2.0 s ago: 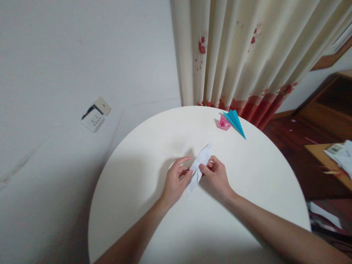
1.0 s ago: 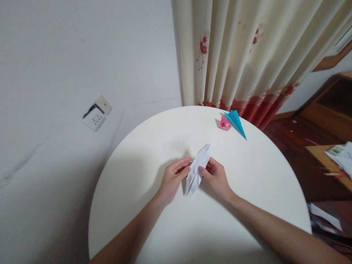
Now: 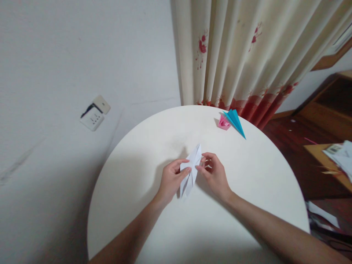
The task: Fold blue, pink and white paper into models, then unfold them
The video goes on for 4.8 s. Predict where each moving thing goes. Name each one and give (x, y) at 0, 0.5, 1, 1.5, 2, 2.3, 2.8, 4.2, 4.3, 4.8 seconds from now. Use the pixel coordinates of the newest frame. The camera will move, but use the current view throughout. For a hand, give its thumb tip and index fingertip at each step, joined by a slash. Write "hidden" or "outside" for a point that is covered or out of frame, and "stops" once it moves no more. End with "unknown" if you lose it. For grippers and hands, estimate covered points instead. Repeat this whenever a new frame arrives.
white origami paper: (191, 170) (191, 171) (191, 168) (194, 163) (193, 168) (199, 168) (196, 165) (196, 170) (195, 172) (192, 174)
left hand: (193, 169)/(189, 163) (193, 170)/(192, 164) (194, 171)/(189, 159) (200, 176)/(201, 165) (192, 168)/(196, 170) (190, 167)/(188, 159) (193, 171)/(191, 167) (189, 171)/(195, 164) (189, 169)/(193, 162) (194, 171)/(195, 171)
right hand: (198, 166)/(201, 158) (198, 168)/(197, 173) (195, 168)/(197, 171) (204, 163)/(196, 163) (197, 169)/(194, 160) (199, 165)/(197, 163) (198, 167)/(193, 169) (199, 165)/(198, 172) (199, 166)/(200, 173) (197, 165)/(196, 171)

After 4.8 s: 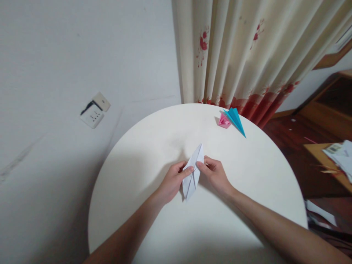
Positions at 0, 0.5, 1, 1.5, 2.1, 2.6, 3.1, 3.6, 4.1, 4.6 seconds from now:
white origami paper: (193, 172) (189, 171) (191, 170) (193, 170) (194, 168) (195, 165) (193, 166) (192, 168) (192, 159) (189, 161)
left hand: (195, 168)/(195, 168) (194, 167)/(193, 160) (195, 168)/(193, 164) (190, 162)/(189, 168) (189, 164)/(188, 160) (192, 168)/(191, 161) (186, 164)/(185, 169) (185, 165)/(183, 172) (186, 167)/(187, 171) (179, 159)/(177, 165)
right hand: (197, 163)/(196, 169) (198, 168)/(191, 163) (195, 168)/(198, 166) (197, 165)/(202, 169) (197, 163)/(197, 170) (197, 164)/(198, 172) (200, 160)/(200, 157) (197, 169)/(194, 164) (201, 167)/(198, 154) (206, 174)/(201, 156)

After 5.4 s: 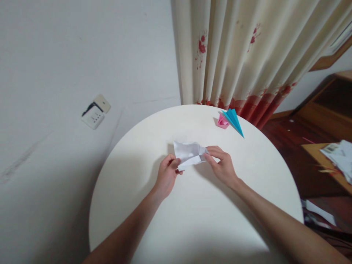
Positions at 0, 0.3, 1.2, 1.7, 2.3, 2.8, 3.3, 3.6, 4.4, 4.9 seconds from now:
white origami paper: (189, 155) (195, 147) (193, 161) (194, 156) (193, 156) (190, 154) (191, 154) (183, 146) (198, 161) (198, 156)
left hand: (182, 160)/(177, 164) (182, 159)/(179, 160) (181, 164)/(184, 160) (193, 169)/(188, 151) (181, 161)/(186, 156) (173, 159)/(173, 165) (176, 159)/(175, 164) (164, 154)/(165, 158) (180, 159)/(181, 164) (174, 156)/(174, 160)
right hand: (205, 155)/(201, 158) (212, 150)/(210, 158) (197, 163)/(196, 172) (197, 164)/(195, 170) (196, 167)/(196, 173) (200, 160)/(198, 163) (193, 171)/(191, 162) (199, 163)/(197, 171) (211, 156)/(217, 144) (216, 146)/(216, 143)

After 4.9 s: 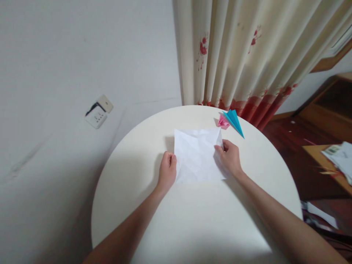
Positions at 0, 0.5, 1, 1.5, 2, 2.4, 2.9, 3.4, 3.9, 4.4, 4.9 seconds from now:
white origami paper: (198, 155) (188, 184) (187, 211) (174, 196) (169, 186) (141, 158) (136, 150) stops
pink origami paper: (223, 122) (223, 122) (223, 122) (223, 122) (223, 122) (223, 122) (223, 122) (217, 123) (184, 154) (183, 162) (186, 164)
left hand: (174, 155)/(175, 159) (142, 148)/(145, 146) (185, 195)/(189, 178) (165, 173)/(165, 159) (179, 189)/(178, 171) (147, 157)/(147, 146) (143, 150)/(143, 141) (182, 157)/(186, 152) (182, 157)/(183, 154) (180, 159)/(183, 160) (184, 159)/(184, 161)
right hand: (216, 145)/(216, 142) (226, 178)/(214, 180) (208, 204)/(193, 193) (184, 191)/(183, 171) (179, 181)/(177, 164) (182, 177)/(181, 164) (222, 142)/(221, 132) (224, 131)/(221, 130) (188, 168)/(188, 171) (192, 165)/(187, 166) (192, 171)/(191, 175)

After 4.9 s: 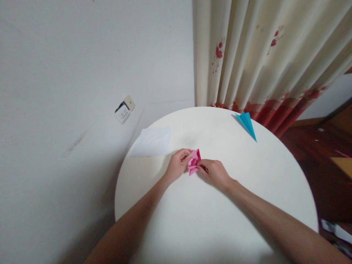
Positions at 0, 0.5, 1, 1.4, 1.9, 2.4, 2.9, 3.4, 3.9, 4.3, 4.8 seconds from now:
pink origami paper: (194, 161) (185, 152) (193, 162) (196, 166) (200, 162) (200, 164) (200, 164) (198, 165) (197, 163) stops
left hand: (192, 155)/(193, 157) (176, 145)/(175, 151) (184, 154)/(184, 155) (188, 157)/(185, 164) (195, 162)/(201, 159) (201, 167)/(201, 162) (200, 165)/(200, 163) (202, 166)/(201, 160) (201, 165)/(198, 160) stops
right hand: (200, 167)/(198, 171) (203, 167)/(198, 168) (198, 162)/(194, 164) (198, 163)/(200, 170) (201, 161)/(203, 166) (202, 162)/(201, 167) (202, 161)/(202, 166) (205, 163)/(204, 167) (206, 160)/(209, 154) (199, 162)/(199, 164) (200, 162)/(199, 163)

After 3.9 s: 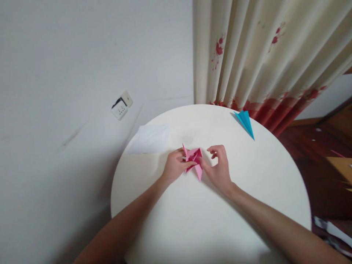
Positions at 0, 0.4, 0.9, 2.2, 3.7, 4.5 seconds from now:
left hand: (197, 163)/(194, 157) (197, 162)/(194, 157) (197, 162)/(193, 160) (195, 162)/(194, 157) (192, 155)/(192, 155) (186, 149)/(188, 150)
right hand: (202, 158)/(205, 152) (195, 160)/(195, 162) (196, 160)/(195, 161) (197, 161)/(195, 162) (202, 162)/(199, 164) (213, 153)/(214, 156)

